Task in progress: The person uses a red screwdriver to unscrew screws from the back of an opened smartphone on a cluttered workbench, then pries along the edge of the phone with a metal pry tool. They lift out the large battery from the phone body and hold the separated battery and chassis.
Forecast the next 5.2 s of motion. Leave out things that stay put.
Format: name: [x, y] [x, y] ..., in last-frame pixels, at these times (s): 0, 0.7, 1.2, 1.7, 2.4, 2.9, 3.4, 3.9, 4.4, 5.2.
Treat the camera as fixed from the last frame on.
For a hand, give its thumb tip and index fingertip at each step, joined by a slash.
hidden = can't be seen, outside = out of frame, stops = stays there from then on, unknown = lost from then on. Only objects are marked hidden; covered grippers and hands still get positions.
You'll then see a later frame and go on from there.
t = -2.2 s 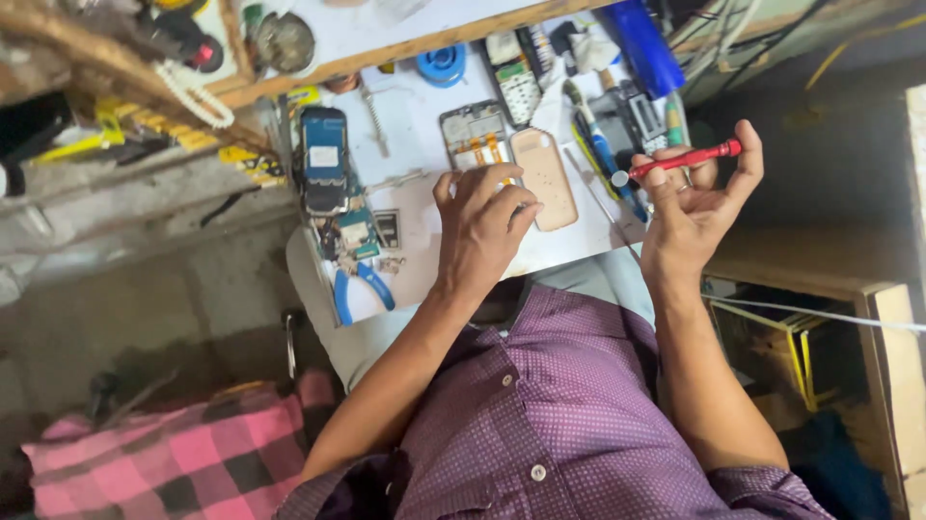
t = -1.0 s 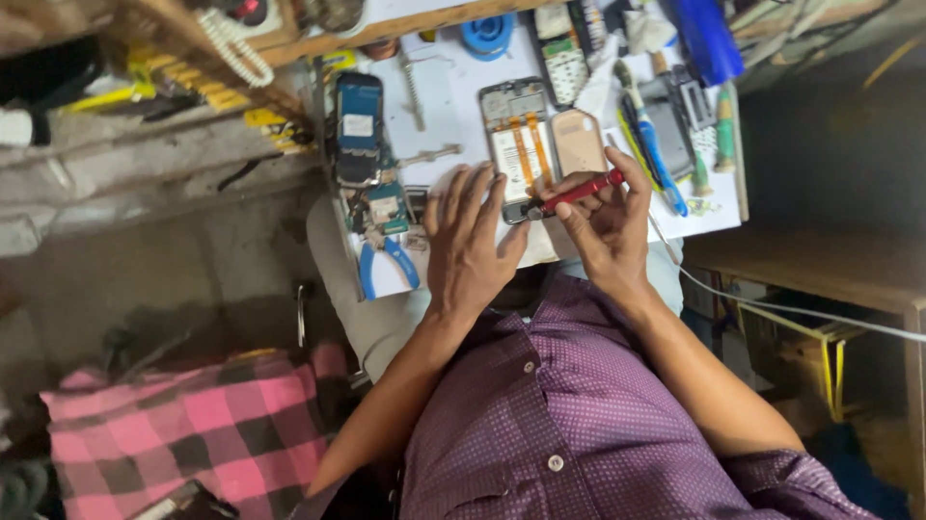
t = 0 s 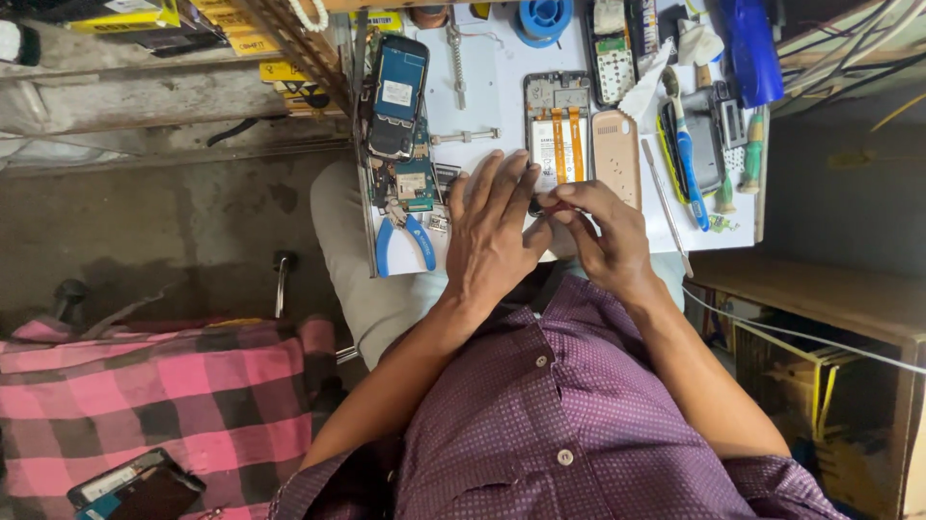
red screwdriver: [561, 207] [566, 200] [564, 203] [564, 201] [562, 200] [563, 197] stops
right hand: [556, 212]/[561, 189] [555, 206]/[565, 174] [553, 208]/[564, 178] [548, 213]/[567, 174] [548, 214]/[571, 174] [550, 215]/[578, 167] stops

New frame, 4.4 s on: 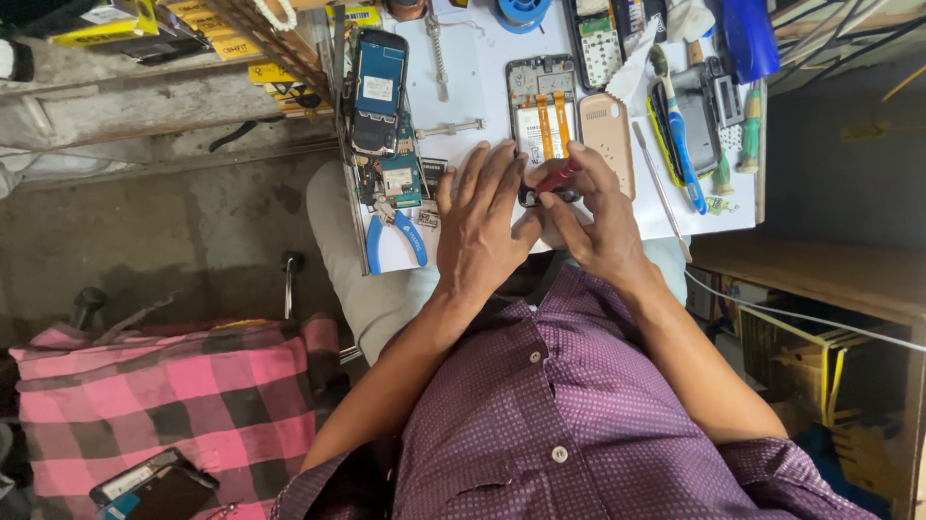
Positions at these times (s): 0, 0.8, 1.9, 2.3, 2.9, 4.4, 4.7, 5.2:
red screwdriver: [557, 176] [554, 182] [576, 175] [589, 168] [715, 157] [665, 119] [668, 119] [668, 137]
left hand: [527, 219]/[518, 160] [529, 216]/[519, 159] [536, 213]/[521, 174] [528, 212]/[522, 200] [587, 178]/[588, 163] [535, 181]/[533, 171] [519, 181]/[514, 167] [525, 131]/[516, 80]
right hand: [543, 201]/[569, 145] [538, 205]/[565, 149] [552, 198]/[599, 135] [560, 191]/[620, 123] [676, 163]/[773, 133] [659, 150]/[653, 123] [659, 151]/[654, 118] [565, 221]/[562, 192]

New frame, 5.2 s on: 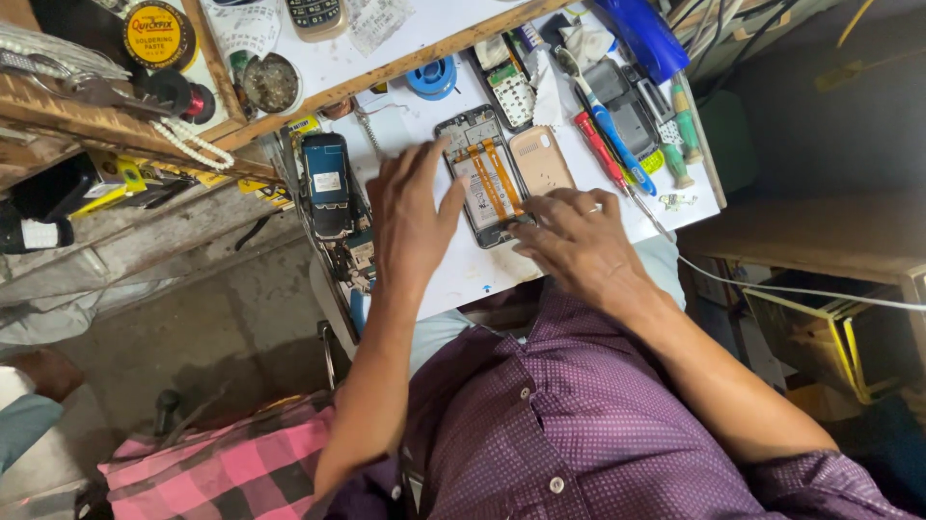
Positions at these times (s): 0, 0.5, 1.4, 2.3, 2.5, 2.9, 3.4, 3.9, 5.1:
opened smartphone: [485, 176] [486, 178] [475, 180] [460, 190] [461, 192] [481, 193] [496, 185] [494, 182] [458, 152]
orange flex cable: [503, 175] [500, 174] [498, 183] [484, 191] [487, 194] [504, 197] [514, 188] [513, 185] [482, 156]
left hand: [464, 181]/[444, 139] [463, 128]/[440, 123] [487, 205]/[468, 180] [476, 223]/[458, 195] [477, 223]/[459, 197] [490, 227]/[472, 217] [498, 217]/[483, 208] [496, 217]/[482, 208] [465, 178]/[460, 156]
right hand: [526, 253]/[513, 228] [519, 247]/[506, 235] [523, 248]/[511, 241] [522, 219]/[511, 200] [521, 220]/[511, 205] [525, 217]/[522, 212] [528, 208]/[509, 196] [527, 203]/[505, 191] [526, 212]/[509, 175]

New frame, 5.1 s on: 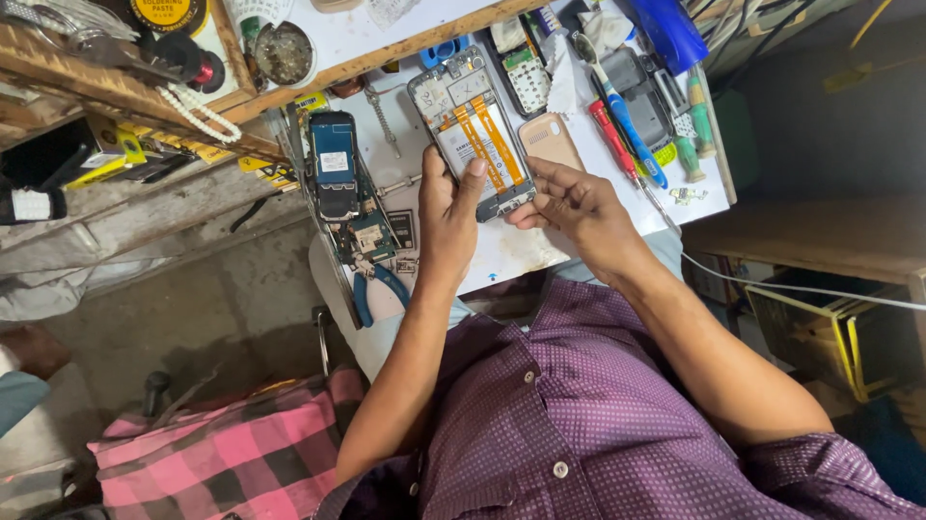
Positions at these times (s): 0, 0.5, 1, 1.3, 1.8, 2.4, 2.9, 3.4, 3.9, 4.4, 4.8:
opened smartphone: [472, 134] [470, 137] [454, 162] [519, 163] [614, 128] [620, 143] [612, 159] [612, 158] [613, 158] [482, 161] [468, 164]
metal pry tool: [648, 194] [648, 194] [648, 194] [651, 194] [656, 220] [661, 238] [657, 245] [662, 270] [704, 265] [715, 194] [650, 193]
orange flex cable: [498, 139] [495, 142] [479, 167] [538, 167] [635, 132] [640, 148] [631, 152] [633, 160] [634, 162] [500, 162] [481, 169]
left hand: [478, 161]/[472, 139] [475, 161]/[470, 141] [475, 190]/[454, 158] [527, 193]/[518, 155] [624, 148]/[613, 120] [630, 163]/[620, 136] [623, 175]/[610, 147] [623, 176]/[609, 147] [624, 176]/[611, 148] [496, 184]/[481, 145] [477, 188]/[473, 158]
right hand: [536, 199]/[520, 161] [538, 201]/[520, 161] [581, 237]/[574, 215] [664, 223]/[683, 212] [665, 234]/[674, 222] [675, 260]/[664, 251] [668, 276]/[661, 273] [689, 342]/[679, 343] [690, 337]/[681, 321] [633, 215]/[634, 207] [590, 202]/[579, 197]

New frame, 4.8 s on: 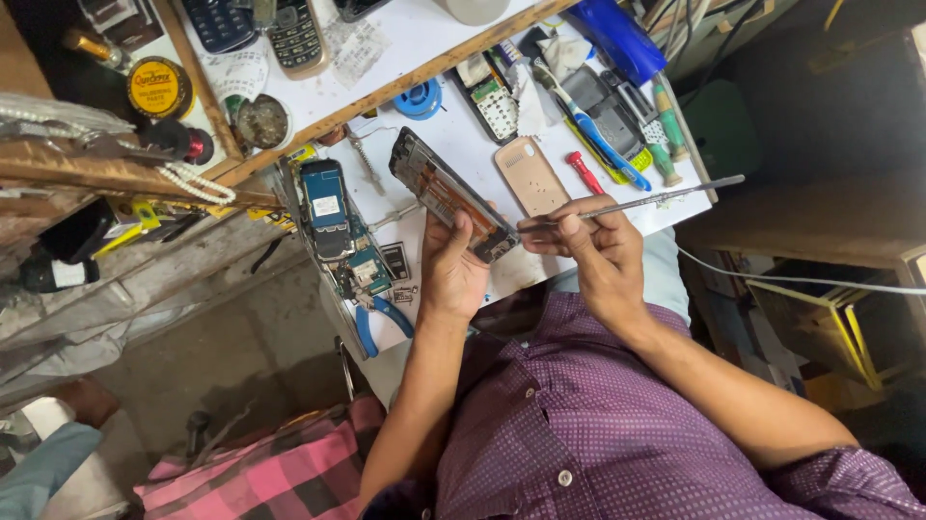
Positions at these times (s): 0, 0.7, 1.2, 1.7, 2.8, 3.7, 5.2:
opened smartphone: [453, 195] [453, 196] [451, 198] [459, 196] [433, 195] [436, 205] [433, 182]
metal pry tool: [631, 204] [633, 218] [636, 245] [587, 208] [656, 165] [654, 123] [654, 128]
left hand: [463, 217]/[458, 188] [465, 224]/[468, 192] [468, 222]/[457, 188] [476, 219]/[464, 183] [445, 210]/[438, 180] [446, 221]/[436, 189] [444, 198]/[433, 168]
right hand: [572, 219]/[561, 215] [572, 236]/[558, 230] [561, 242]/[554, 235] [568, 210]/[556, 216] [643, 225]/[644, 203] [671, 160]/[685, 152] [491, 226]/[484, 199]

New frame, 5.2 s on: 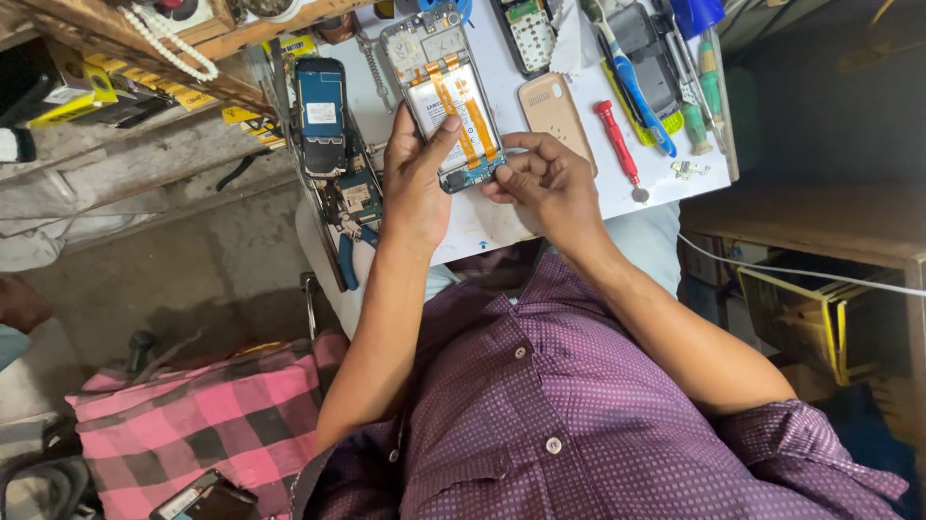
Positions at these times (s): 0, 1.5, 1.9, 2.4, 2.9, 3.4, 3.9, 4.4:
opened smartphone: [444, 101] [439, 112] [445, 113] [449, 114] [455, 114] [453, 118] [451, 118] [450, 127]
orange flex cable: [479, 126] [462, 107] [470, 115] [475, 117] [479, 117] [484, 116] [493, 111] [499, 110]
left hand: [454, 121]/[446, 86] [447, 149]/[462, 111] [406, 135]/[464, 98] [426, 139]/[461, 101] [439, 139]/[463, 97] [434, 140]/[469, 102] [424, 137]/[472, 103] [424, 148]/[458, 119]
right hand: [499, 163]/[494, 133] [507, 175]/[497, 152] [504, 178]/[494, 151] [504, 178]/[503, 156] [507, 187]/[505, 159] [513, 181]/[512, 163] [516, 185]/[509, 165] [501, 146]/[504, 112]

